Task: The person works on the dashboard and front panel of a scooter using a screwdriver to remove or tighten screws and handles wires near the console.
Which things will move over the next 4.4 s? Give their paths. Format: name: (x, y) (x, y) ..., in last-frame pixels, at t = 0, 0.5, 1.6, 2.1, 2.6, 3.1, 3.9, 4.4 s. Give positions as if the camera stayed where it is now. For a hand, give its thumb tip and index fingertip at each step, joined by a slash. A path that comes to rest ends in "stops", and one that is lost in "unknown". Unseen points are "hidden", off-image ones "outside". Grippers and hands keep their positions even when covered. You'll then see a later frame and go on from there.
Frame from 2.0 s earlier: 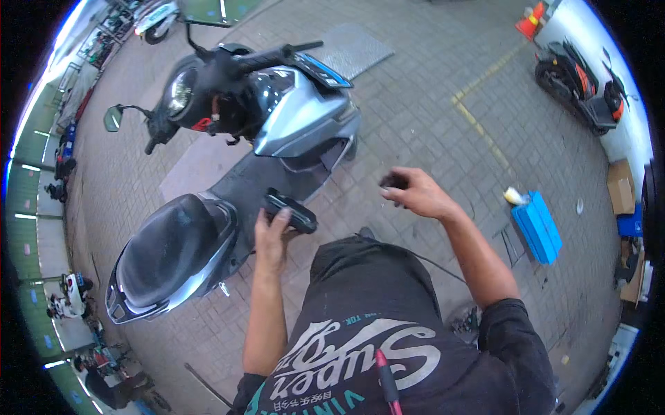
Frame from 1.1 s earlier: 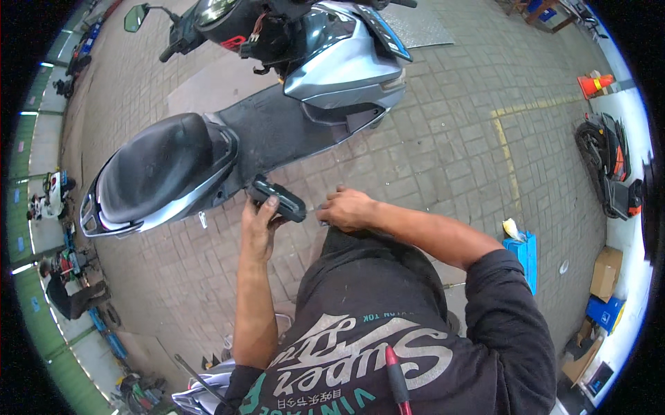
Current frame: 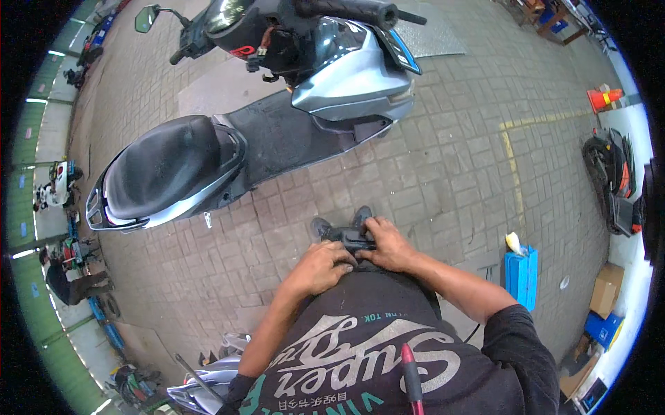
small black rectangular device: (350, 240) (344, 223) hidden hidden hidden hidden hidden hidden
left hand: (349, 267)/(352, 261) (334, 238)/(337, 230) (286, 192)/(299, 184) (272, 189)/(279, 170) (273, 189)/(273, 165) (275, 199)/(282, 193) (263, 196)/(268, 187) (265, 188)/(269, 181)
right hand: (361, 250)/(367, 225) (353, 239)/(347, 221) (281, 204)/(293, 197) (275, 193)/(279, 182) (280, 190)/(288, 186) (284, 193)/(290, 191) (301, 221)/(313, 216) (269, 198)/(292, 176)

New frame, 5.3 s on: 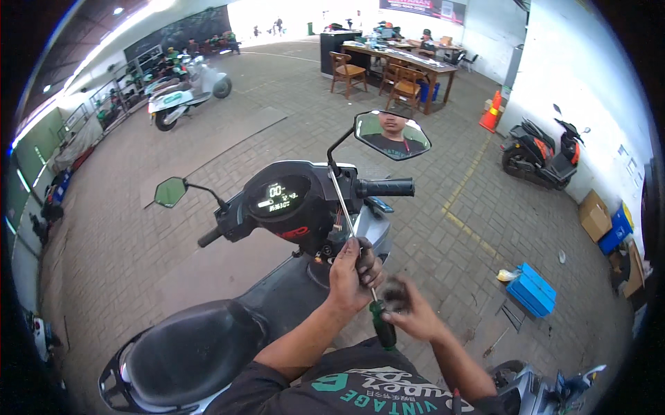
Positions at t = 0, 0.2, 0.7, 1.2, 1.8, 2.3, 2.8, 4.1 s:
long screwdriver with green and black handle: (364, 268) (378, 252) (380, 248) (387, 247) (381, 239) (391, 254) (389, 251) (381, 261)
left hand: (353, 242)/(371, 250) (370, 220)/(381, 220) (371, 212)/(379, 211) (378, 205)/(384, 209) (374, 207)/(380, 212) (344, 187)/(344, 175) (347, 189)/(344, 170) (353, 195)/(355, 175)
right hand: (388, 308)/(393, 279) (394, 335)/(404, 308) (382, 326)/(405, 312) (433, 310)/(406, 316) (388, 323)/(412, 293) (393, 335)/(418, 316) (390, 334)/(422, 315) (369, 341)/(398, 329)

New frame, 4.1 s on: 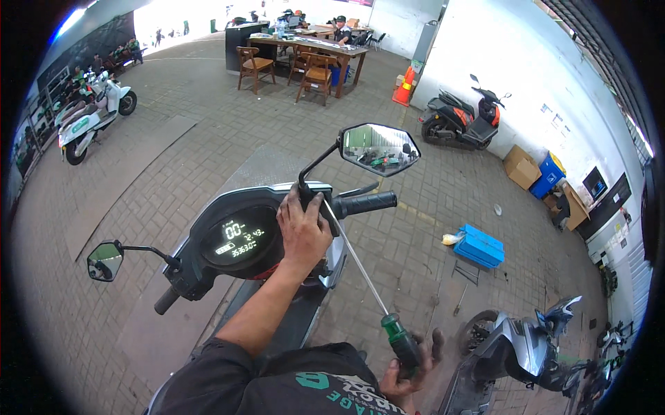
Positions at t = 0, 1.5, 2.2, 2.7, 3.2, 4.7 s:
long screwdriver with green and black handle: (367, 278) (345, 388) (369, 353) (365, 392) (317, 376) (200, 350)
left hand: (320, 217)/(319, 194) (256, 333)/(256, 332) (265, 331)/(259, 328) (287, 315)/(281, 313) (269, 323)/(279, 323) (191, 314)/(198, 317)
right hand: (400, 361)/(424, 341) outside/(365, 405) (383, 379)/(388, 368) (373, 405)/(373, 395) (346, 413)/(349, 400) (216, 395)/(222, 375)

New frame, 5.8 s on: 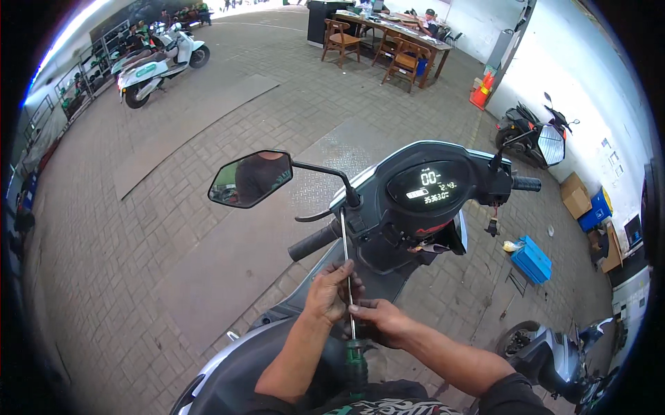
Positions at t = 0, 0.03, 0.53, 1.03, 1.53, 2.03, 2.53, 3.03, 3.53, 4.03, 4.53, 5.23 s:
long screwdriver with green and black handle: (350, 299) (350, 298) (347, 296) (353, 300) (373, 329) (434, 363) (441, 320) (476, 273) (477, 270) stops
left hand: (347, 261)/(353, 262) (346, 262)/(353, 262) (335, 229)/(333, 211) (334, 225)/(336, 212) (343, 254)/(339, 260) (371, 292)/(368, 291) (396, 277)/(397, 276) (470, 212)/(477, 218) (468, 208)/(473, 213) (468, 206)/(472, 212) (474, 211)/(476, 216) (475, 224)/(477, 231)
right hand: (351, 307)/(345, 313) (352, 308)/(346, 314) (345, 304)/(343, 310) (350, 301)/(350, 304) (375, 342)/(379, 335) (433, 387)/(435, 376) (440, 373)/(450, 355) (459, 337)/(482, 314) (464, 329)/(486, 307) (468, 327)/(489, 303) (484, 319)/(495, 293) (480, 277)/(478, 284)

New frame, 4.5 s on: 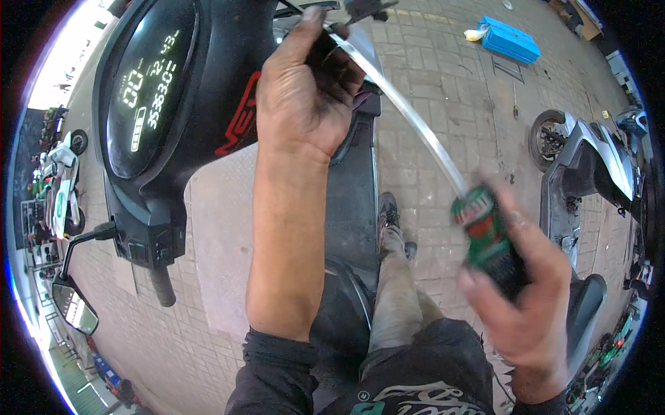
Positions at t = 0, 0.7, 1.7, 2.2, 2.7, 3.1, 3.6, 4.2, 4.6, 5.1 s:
long screwdriver with green and black handle: (428, 137) (428, 120) (412, 111) (435, 116) (457, 196) (456, 255) (447, 256) (303, 288) (302, 290) (297, 277)
left hand: (308, 16)/(325, 19) (345, 34)/(367, 42) (323, 23)/(339, 24) (323, 33)/(335, 31) (360, 105)/(364, 108) (352, 190)/(349, 192) (361, 196)/(360, 196) (191, 193)/(196, 171) (197, 191)/(198, 178) (199, 187)/(202, 175)
right hand: (483, 274)/(492, 176) (433, 143)/(440, 158) (399, 117)/(419, 150) (421, 122)/(442, 138) (452, 224)/(468, 223) (478, 286)/(479, 265) (480, 307)/(482, 282) (367, 364)/(367, 307) (358, 360)/(358, 310) (367, 360)/(368, 305)

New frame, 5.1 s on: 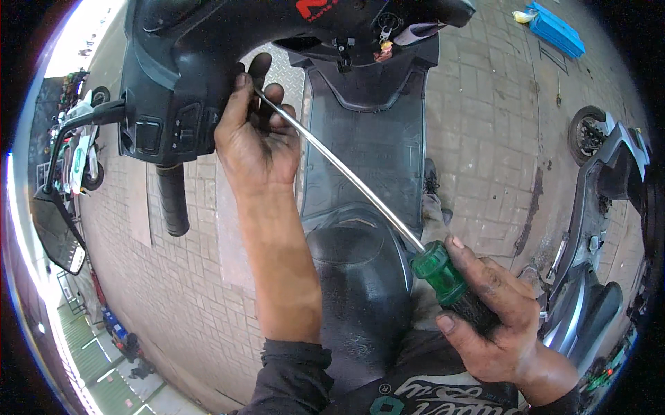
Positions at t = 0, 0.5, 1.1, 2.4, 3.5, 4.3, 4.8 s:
long screwdriver with green and black handle: (372, 197) (364, 234) (363, 213) (367, 204) (453, 197) (469, 95) (464, 74)
left hand: (239, 77)/(245, 66) (245, 97)/(251, 90) (267, 103)/(284, 101) (272, 96)/(274, 87) (380, 137)/(380, 138) (397, 3)/outside outside
right hand: (445, 329)/(461, 249) (440, 332)/(427, 263) (406, 296)/(418, 238) (344, 217)/(371, 218) (472, 260)/(480, 226) (499, 258)/(523, 189) (511, 235)/(526, 154)

